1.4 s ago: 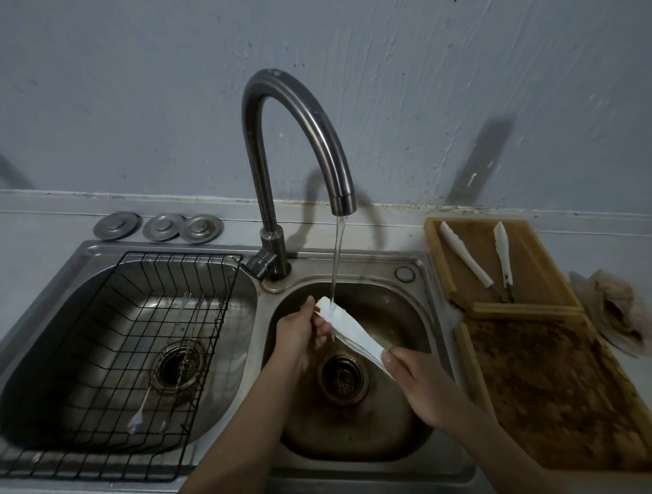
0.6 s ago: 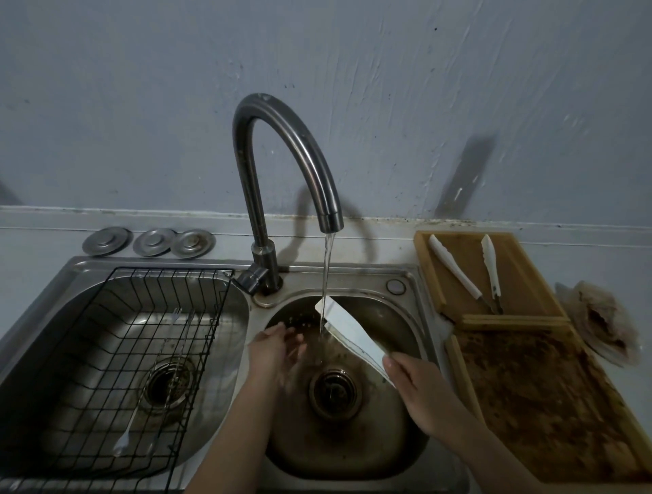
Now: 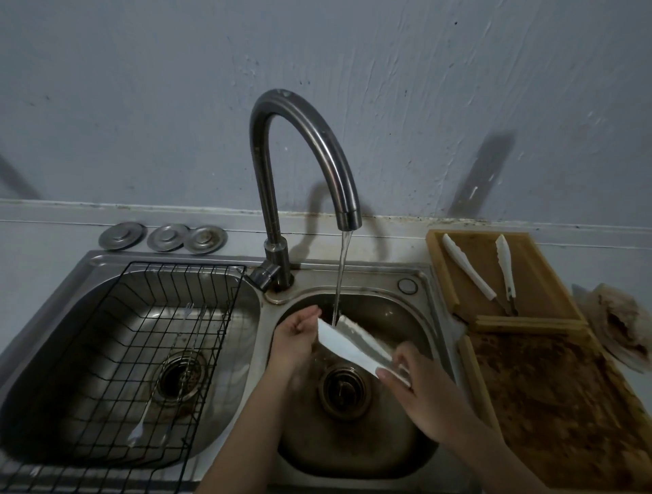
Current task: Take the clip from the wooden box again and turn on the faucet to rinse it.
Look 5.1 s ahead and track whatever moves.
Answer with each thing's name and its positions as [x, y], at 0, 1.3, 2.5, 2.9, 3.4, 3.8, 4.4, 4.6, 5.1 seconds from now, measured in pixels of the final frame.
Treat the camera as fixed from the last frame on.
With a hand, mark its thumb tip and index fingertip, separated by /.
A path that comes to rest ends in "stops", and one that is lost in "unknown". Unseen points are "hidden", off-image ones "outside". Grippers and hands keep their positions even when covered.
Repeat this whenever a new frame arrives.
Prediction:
white plastic tongs: [365, 350] [390, 337] [379, 330] [378, 327] [357, 346] [334, 340] [345, 339] [360, 349] [355, 353]
left hand: [317, 322]/[321, 312] [345, 334]/[347, 320] [374, 341]/[342, 308] [329, 310]/[348, 319] [338, 323]/[301, 314] [338, 341]/[293, 329] [347, 335]/[325, 330] [356, 340]/[352, 337] [330, 323]/[345, 339]
right hand: [375, 372]/[387, 371] [390, 383]/[411, 345] [388, 369]/[404, 336] [384, 373]/[403, 335] [360, 361]/[372, 352] [342, 347]/[343, 334] [354, 349]/[354, 320] [373, 365]/[372, 335] [371, 368]/[364, 338]

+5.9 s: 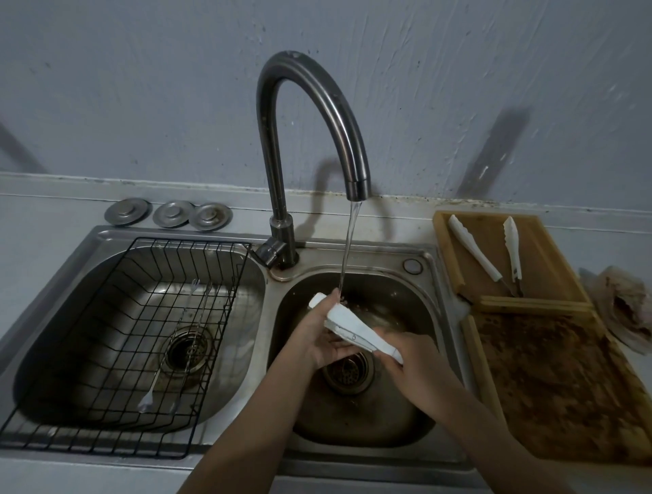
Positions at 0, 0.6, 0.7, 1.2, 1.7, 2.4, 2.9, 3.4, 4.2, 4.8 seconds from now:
white plastic tongs: [357, 330] [365, 328] [366, 328] [367, 345] [363, 346] [373, 314] [361, 301] [362, 307] [337, 304] [337, 315]
left hand: [344, 291]/[350, 317] [338, 294]/[350, 313] [335, 293]/[349, 309] [350, 299]/[325, 279] [322, 287]/[332, 288] [341, 308]/[338, 299] [330, 295]/[322, 277] [366, 296]/[361, 280] [327, 309]/[348, 302] [302, 302]/[315, 300]
right hand: [373, 350]/[369, 320] [377, 342]/[379, 314] [378, 335]/[379, 313] [381, 335]/[370, 349] [383, 335]/[369, 342] [390, 315]/[392, 335] [380, 313]/[384, 328] [377, 312]/[369, 335] [322, 273]/[326, 256] [349, 302]/[356, 309]

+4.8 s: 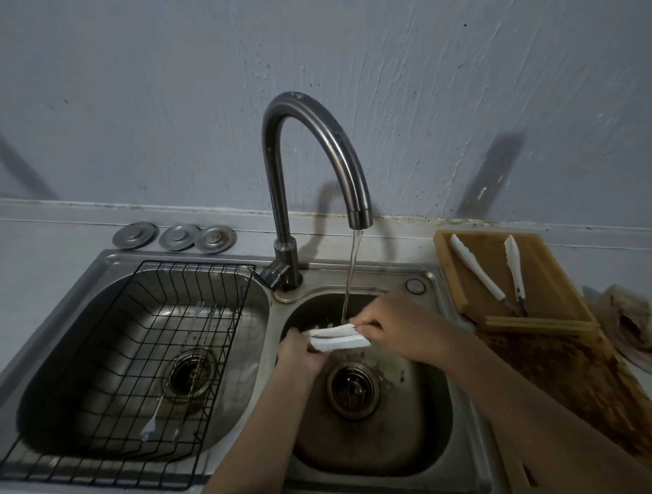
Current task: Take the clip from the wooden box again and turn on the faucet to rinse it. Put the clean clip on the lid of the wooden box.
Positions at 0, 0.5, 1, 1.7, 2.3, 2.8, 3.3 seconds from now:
white plastic tongs: [341, 337] [345, 323] [368, 357] [375, 375] [477, 264] [495, 273] [486, 263]
metal faucet handle: [268, 277] [263, 284] [266, 265] [269, 262] [271, 270] hidden hidden
left hand: [306, 324]/[319, 322] [283, 298]/[259, 298] [268, 274]/[253, 265] [269, 274]/[256, 264] [395, 292]/[401, 289] [451, 297]/[465, 291] [450, 295]/[479, 267]
right hand: [353, 325]/[360, 332] [364, 340]/[370, 354] [376, 356]/[384, 370] [377, 364]/[389, 375] [476, 279]/[486, 291] [491, 286]/[519, 281] [482, 272]/[507, 268]

